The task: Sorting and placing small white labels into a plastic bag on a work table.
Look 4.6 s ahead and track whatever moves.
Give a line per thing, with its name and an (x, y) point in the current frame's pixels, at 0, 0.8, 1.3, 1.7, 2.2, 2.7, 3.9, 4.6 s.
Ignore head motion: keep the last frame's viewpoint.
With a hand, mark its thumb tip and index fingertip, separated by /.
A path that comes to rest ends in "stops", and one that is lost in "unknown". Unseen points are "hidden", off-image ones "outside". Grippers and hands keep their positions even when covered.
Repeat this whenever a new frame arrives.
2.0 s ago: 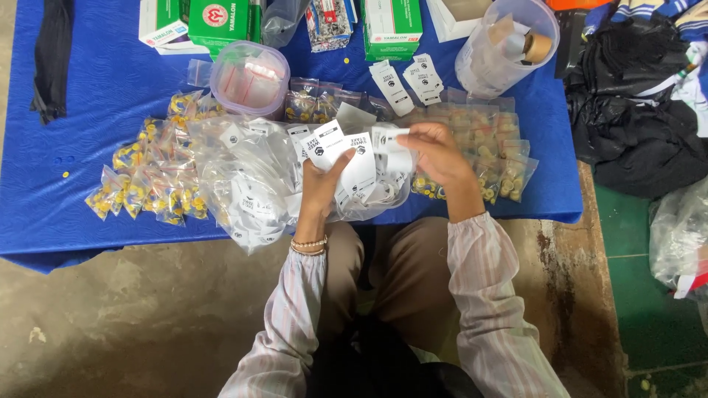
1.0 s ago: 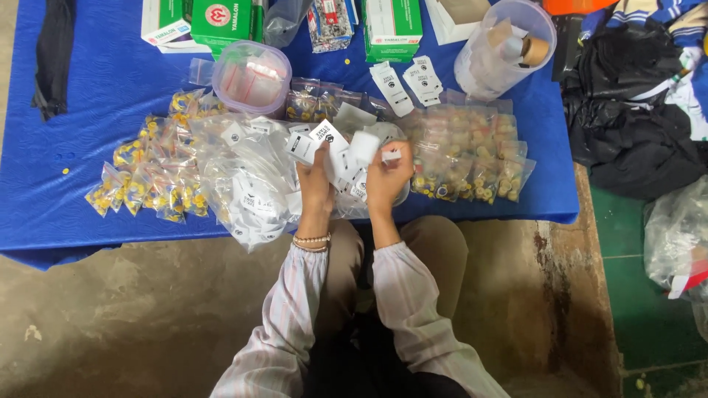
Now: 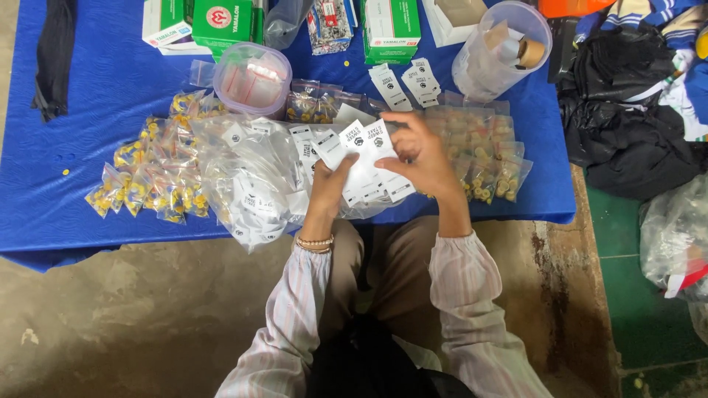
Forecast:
white printed label: hidden hidden (344, 150) (343, 149) (374, 70) (375, 148) hidden hidden
left hand: (365, 145)/(354, 147) (371, 167)/(361, 168) (376, 165)/(361, 172) (370, 170)/(358, 170) (369, 154)/(356, 146) (346, 142)/(335, 144) (360, 134)/(332, 139) (322, 137)/(337, 130)
right hand: (371, 167)/(382, 114) (354, 122)/(357, 102) (340, 146)/(338, 130) (348, 127)/(341, 127) (410, 95)/(425, 77) (372, 172)/(380, 172) (352, 160)/(359, 162) (336, 155)/(342, 151)

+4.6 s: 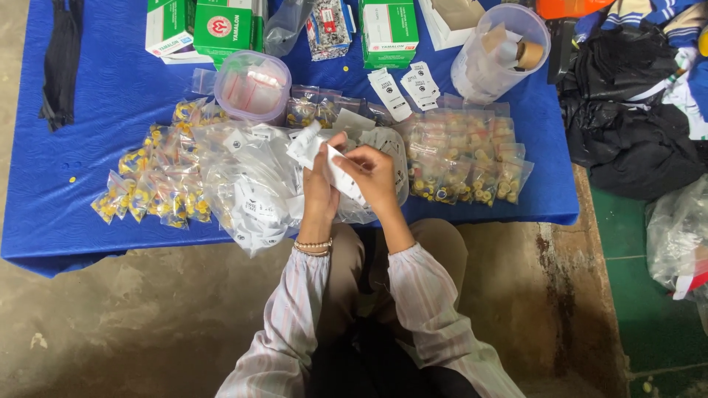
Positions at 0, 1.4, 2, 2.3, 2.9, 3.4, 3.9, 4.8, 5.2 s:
stack of white printed labels: (330, 164) (344, 144) (343, 144) (341, 144) (344, 143) (335, 150) (377, 166) (364, 170) (332, 159)
left hand: (321, 142)/(336, 135) (319, 159)/(312, 135) (320, 146)/(312, 137) (324, 160)/(312, 130) (324, 150)/(320, 138) (345, 143)/(357, 139) (388, 170)/(404, 171) (367, 155)/(392, 163) (327, 143)/(340, 123)
right hand: (335, 159)/(341, 156) (370, 157)/(369, 143) (371, 146)/(374, 138) (372, 152)/(372, 134) (363, 147)/(368, 141) (352, 166)/(360, 163) (385, 133)/(372, 108) (371, 134)/(370, 109) (350, 176)/(356, 169)

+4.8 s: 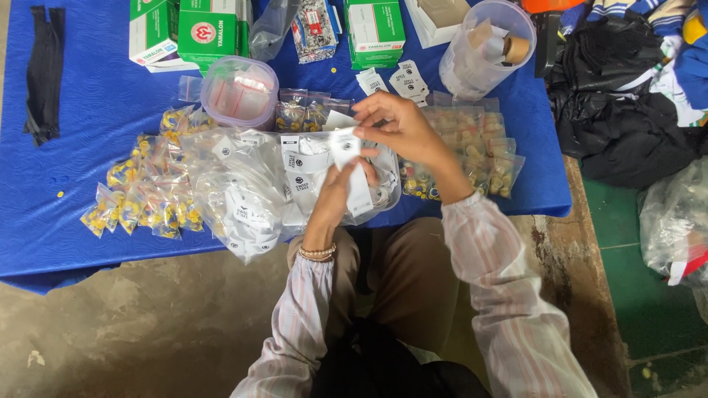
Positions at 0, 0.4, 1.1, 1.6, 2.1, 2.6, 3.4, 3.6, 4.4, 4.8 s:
stack of white printed labels: (352, 171) (320, 162) (318, 169) (323, 174) (327, 192) (313, 174) (311, 171) (331, 174) (342, 166) (333, 174)
white printed label: hidden hidden hidden hidden hidden hidden hidden (386, 156) (340, 158) hidden
left hand: (355, 157)/(380, 164) (313, 147)/(326, 126) (307, 157)/(276, 136) (300, 156)/(285, 143) (291, 173)/(274, 148) (311, 163)/(310, 151) (311, 166)/(314, 150) (331, 157)/(344, 148) (324, 151)/(345, 152) (331, 142)/(339, 146)
right hand: (357, 135)/(355, 110) (339, 178)/(344, 170) (338, 167)/(342, 169) (340, 181)/(342, 188) (342, 197)/(347, 187) (347, 198)/(349, 190) (390, 171)/(393, 170) (393, 158)/(396, 152) (353, 182)/(346, 149) (348, 197)/(341, 163)

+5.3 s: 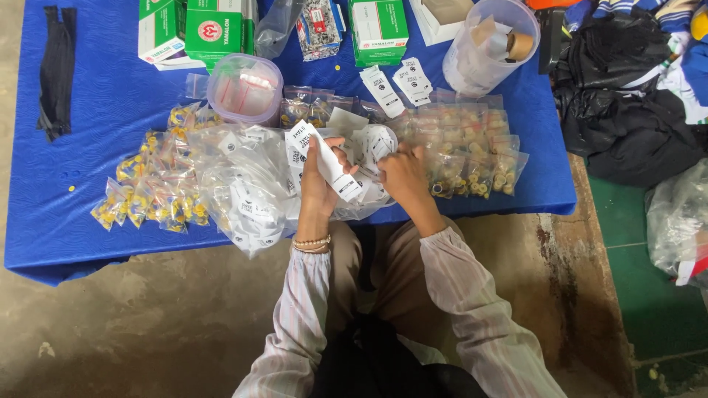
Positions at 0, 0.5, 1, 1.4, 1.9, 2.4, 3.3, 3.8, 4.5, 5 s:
stack of white printed labels: (323, 161) (323, 164) (315, 164) (310, 163) (310, 166) (310, 166) (306, 154) (334, 153) (314, 160) (316, 163)
white printed label: hidden hidden hidden hidden hidden (375, 163) (338, 154) (360, 168) (339, 148) (319, 145)
left hand: (311, 140)/(344, 139) (312, 142)/(338, 140) (320, 145)/(330, 141) (307, 144)/(319, 140) (306, 146)/(319, 141) (308, 147)/(321, 141) (343, 150)/(319, 126) (369, 163)/(347, 129) (323, 144)/(326, 146) (317, 146)/(332, 143)
right hand: (384, 173)/(380, 172) (381, 161)/(381, 157) (389, 153)/(391, 149) (364, 172)/(356, 170) (373, 186)/(373, 178) (389, 158)/(387, 157) (387, 169)/(389, 167) (361, 143)/(355, 128) (355, 161)/(355, 163) (327, 150)/(329, 159)

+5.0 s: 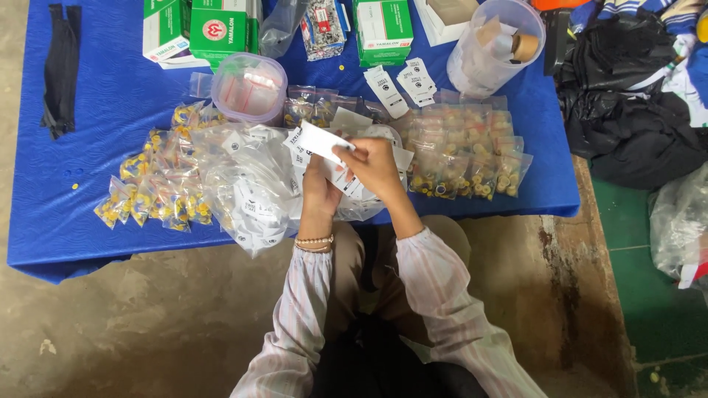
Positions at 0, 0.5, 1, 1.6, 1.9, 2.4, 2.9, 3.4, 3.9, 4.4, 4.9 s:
stack of white printed labels: (321, 160) (320, 157) (307, 159) (336, 151) (333, 153) (357, 157) (349, 156) (319, 156) (311, 152) (314, 155) (315, 160)
white printed label: (324, 143) (324, 159) hidden hidden hidden hidden hidden hidden hidden hidden hidden
white printed label: hidden hidden hidden (366, 166) (362, 172) (383, 174) (383, 169) (361, 119) (332, 151) (330, 160) (332, 170)
left hand: (322, 144)/(337, 141) (303, 140)/(330, 128) (288, 144)/(317, 132) (364, 150)/(352, 156) (365, 145)/(344, 151) (386, 179)/(373, 178) (382, 172)/(376, 163) (313, 134)/(329, 129) (321, 138)/(323, 141) (315, 138)/(326, 125) (298, 142)/(318, 124)
right hand: (332, 148)/(335, 157) (338, 167)/(342, 182) (353, 184)/(369, 185) (368, 176)/(366, 155) (371, 193)/(363, 158) (379, 144)/(374, 131) (377, 153)/(373, 135) (373, 134)/(378, 132) (347, 175)/(348, 177) (345, 173)/(349, 174) (348, 176)/(349, 169)

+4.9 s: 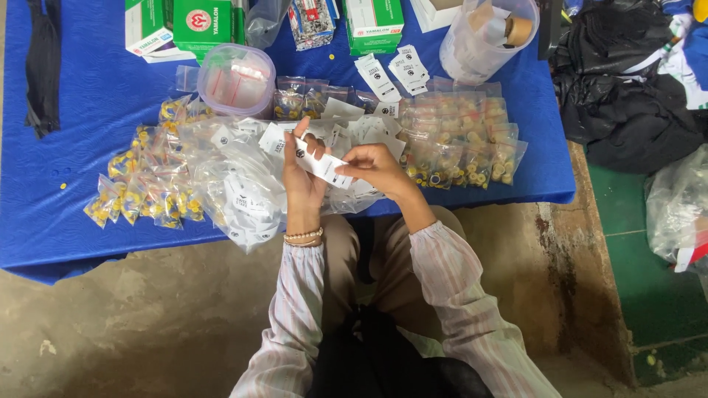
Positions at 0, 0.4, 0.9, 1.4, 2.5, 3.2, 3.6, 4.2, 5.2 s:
stack of white printed labels: (304, 155) (306, 151) (297, 149) (299, 149) (301, 149) (325, 143) (307, 141) (275, 148) (320, 144)
white printed label: (322, 165) (310, 153) hidden hidden hidden hidden hidden hidden hidden
white printed label: hidden hidden hidden (369, 154) hidden (347, 147) (338, 138) hidden hidden
white printed label: hidden hidden hidden hidden hidden hidden hidden (353, 175) (352, 140)
left hand: (286, 137)/(306, 118) (287, 134)/(295, 113) (280, 138)/(290, 115) (289, 137)/(302, 117) (293, 137)/(307, 117) (343, 141)/(345, 166) (327, 134)/(333, 152) (288, 140)/(291, 139) (355, 147)/(347, 152)
right hand: (337, 171)/(339, 164) (342, 171)/(341, 163) (349, 164)/(349, 160) (379, 148)/(373, 144) (346, 161)/(352, 157) (344, 148)/(352, 128) (357, 148)/(358, 142) (346, 184)/(353, 168) (369, 149)/(369, 151)

